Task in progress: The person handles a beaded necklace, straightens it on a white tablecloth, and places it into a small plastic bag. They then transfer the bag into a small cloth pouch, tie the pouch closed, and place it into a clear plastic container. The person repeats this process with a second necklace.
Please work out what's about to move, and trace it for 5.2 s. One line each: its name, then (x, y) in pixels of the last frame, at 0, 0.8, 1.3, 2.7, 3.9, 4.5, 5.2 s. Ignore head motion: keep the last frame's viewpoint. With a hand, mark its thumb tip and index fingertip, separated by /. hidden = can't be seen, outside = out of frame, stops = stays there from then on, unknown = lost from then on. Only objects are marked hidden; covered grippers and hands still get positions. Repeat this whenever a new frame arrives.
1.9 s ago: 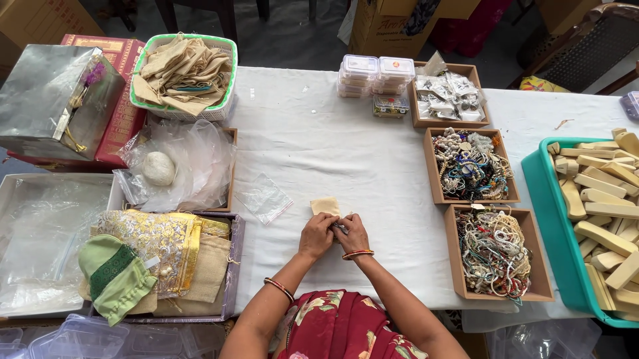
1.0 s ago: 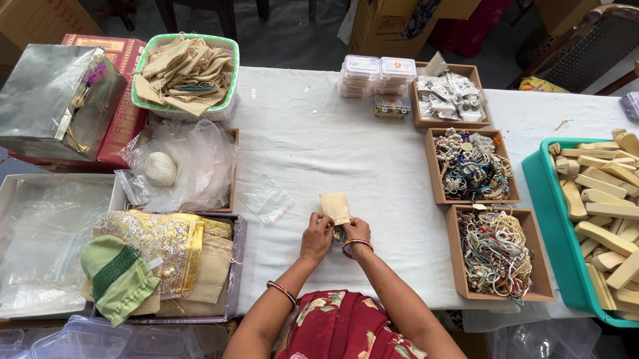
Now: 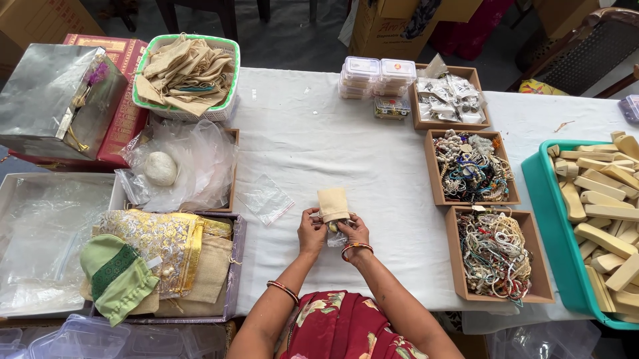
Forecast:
small plastic bag with beaded necklace: (335, 232) (337, 220) (337, 205) hidden (329, 210) (332, 216) hidden
left hand: (326, 222)/(318, 209) (326, 221)/(326, 206) (324, 211)/(330, 195) (330, 214)/(331, 212) (335, 211)/(330, 201) (331, 217)/(332, 211) (327, 214)/(325, 201)
right hand: (339, 223)/(342, 214) (352, 219)/(355, 215) (342, 217)/(352, 198) (333, 227)/(333, 217) (341, 214)/(341, 201) (343, 212)/(341, 209) (345, 217)/(340, 207)

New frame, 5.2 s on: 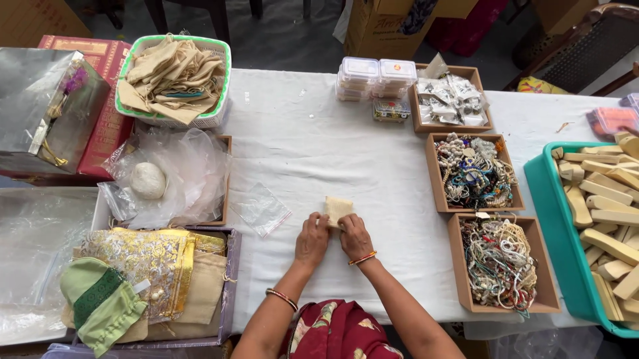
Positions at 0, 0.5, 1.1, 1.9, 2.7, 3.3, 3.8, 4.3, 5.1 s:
small beige cloth pouch: (338, 210) (338, 210) (340, 211) (347, 219) (346, 224) (347, 223) (348, 224) (349, 218) (353, 230)
left hand: (326, 228)/(323, 214) (329, 226)/(327, 214) (332, 224)/(329, 217) (331, 238)/(337, 229) (329, 230)/(325, 220) (332, 232)/(327, 229) (335, 231)/(334, 226) (345, 244)/(347, 235) (347, 245)/(351, 242)
right hand: (345, 230)/(340, 220) (343, 220)/(345, 216) (339, 223)/(343, 225) (354, 238)/(350, 228) (363, 244)/(361, 227) (349, 238)/(350, 234) (355, 233)/(355, 228) (353, 237)/(351, 228) (363, 242)/(359, 241)

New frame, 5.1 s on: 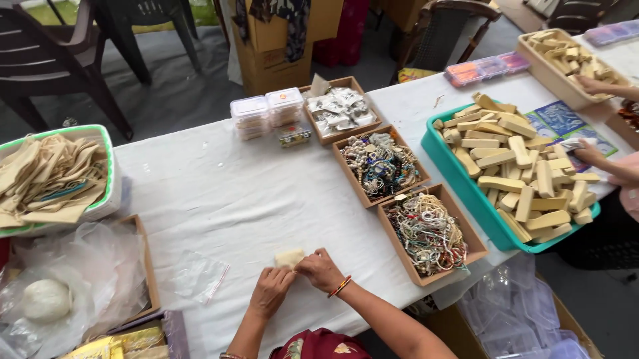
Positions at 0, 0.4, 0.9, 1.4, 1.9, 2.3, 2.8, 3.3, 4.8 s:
small beige cloth pouch: (290, 259) (294, 269) (284, 260) (284, 259) (288, 269) (289, 277) (296, 292) (312, 267) (309, 259)
left hand: (288, 277)/(291, 272) (288, 271)/(286, 264) (282, 269)/(283, 263) (274, 274)/(276, 264) (284, 271)/(282, 267) (278, 268)/(282, 269) (285, 284)/(281, 286) outside (269, 291)/(266, 282)
right hand: (303, 267)/(300, 268) (299, 270)/(297, 268) (287, 291)/(288, 260) (293, 280)/(285, 259) (292, 279)/(285, 259) (292, 267)/(287, 259) (295, 294)/(288, 276) (310, 264)/(312, 262) (311, 259)/(312, 253)

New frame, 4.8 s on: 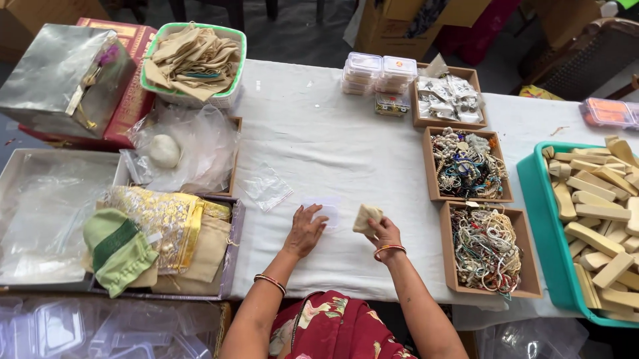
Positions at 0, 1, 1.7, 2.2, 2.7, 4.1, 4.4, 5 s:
small beige cloth pouch: (366, 218) (320, 215) (323, 219) hidden hidden hidden hidden hidden
clear plastic lidded container: (321, 212) (321, 215) (323, 219) (323, 218) (315, 216) (389, 99) (399, 93) (339, 149)
left hand: (324, 227)/(325, 217) (321, 215)/(316, 212) (312, 216)/(314, 198) (316, 251)/(319, 219) (314, 245)/(317, 222) (303, 244)/(303, 237) (313, 243)/(306, 235) (310, 238)/(307, 228)
right hand: (369, 219)/(371, 215) (323, 215)/(327, 209) (324, 218)/(337, 186) (325, 248)/(329, 216) (319, 226)/(322, 204) (397, 108)/(394, 92) (398, 102)/(396, 93) (348, 156)/(347, 150)

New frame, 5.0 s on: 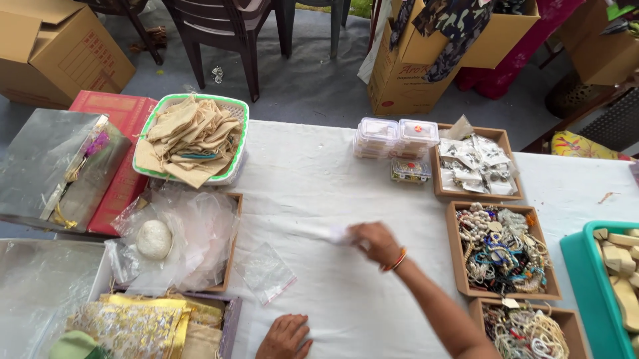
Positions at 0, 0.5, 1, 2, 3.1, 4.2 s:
clear plastic lidded container: (343, 235) (322, 317) (334, 319) (369, 168) stops
clear plastic container with colorful contents: (410, 171) (410, 171) (410, 171) (410, 171) (407, 170) (337, 325)
left hand: (310, 342)/(306, 328) (317, 331)/(312, 307) (327, 337)/(324, 320) (312, 310)/(302, 288) (311, 314)/(303, 292) (341, 349)/(328, 316)
right hand: (354, 245)/(353, 240) (336, 331)/(332, 302) (350, 336)/(346, 321) (371, 176)/(373, 173) (404, 179)/(402, 166) (345, 349)/(344, 304)

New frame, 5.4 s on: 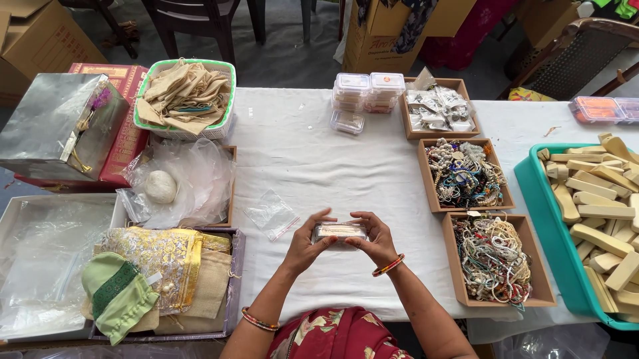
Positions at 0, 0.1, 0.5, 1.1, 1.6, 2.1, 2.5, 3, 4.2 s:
clear plastic container with colorful contents: (340, 232) (340, 233) (339, 239) (340, 244) (341, 242) (339, 241) (338, 231) (348, 215) (384, 106)
left hand: (337, 239)/(335, 214) (336, 240)/(328, 209) (337, 247)/(337, 228) (337, 245)/(337, 228) (336, 239)/(331, 220) (332, 240)/(330, 230) (334, 230)/(331, 222) (343, 218)/(336, 212) (335, 193)/(328, 182)
right hand: (347, 242)/(350, 216) (347, 241)/(354, 210) (355, 240)/(355, 212) (356, 240)/(351, 230) (358, 237)/(353, 229) (355, 233)/(354, 215) (353, 228)/(353, 207) (359, 214)/(357, 196) (384, 115)/(381, 109)

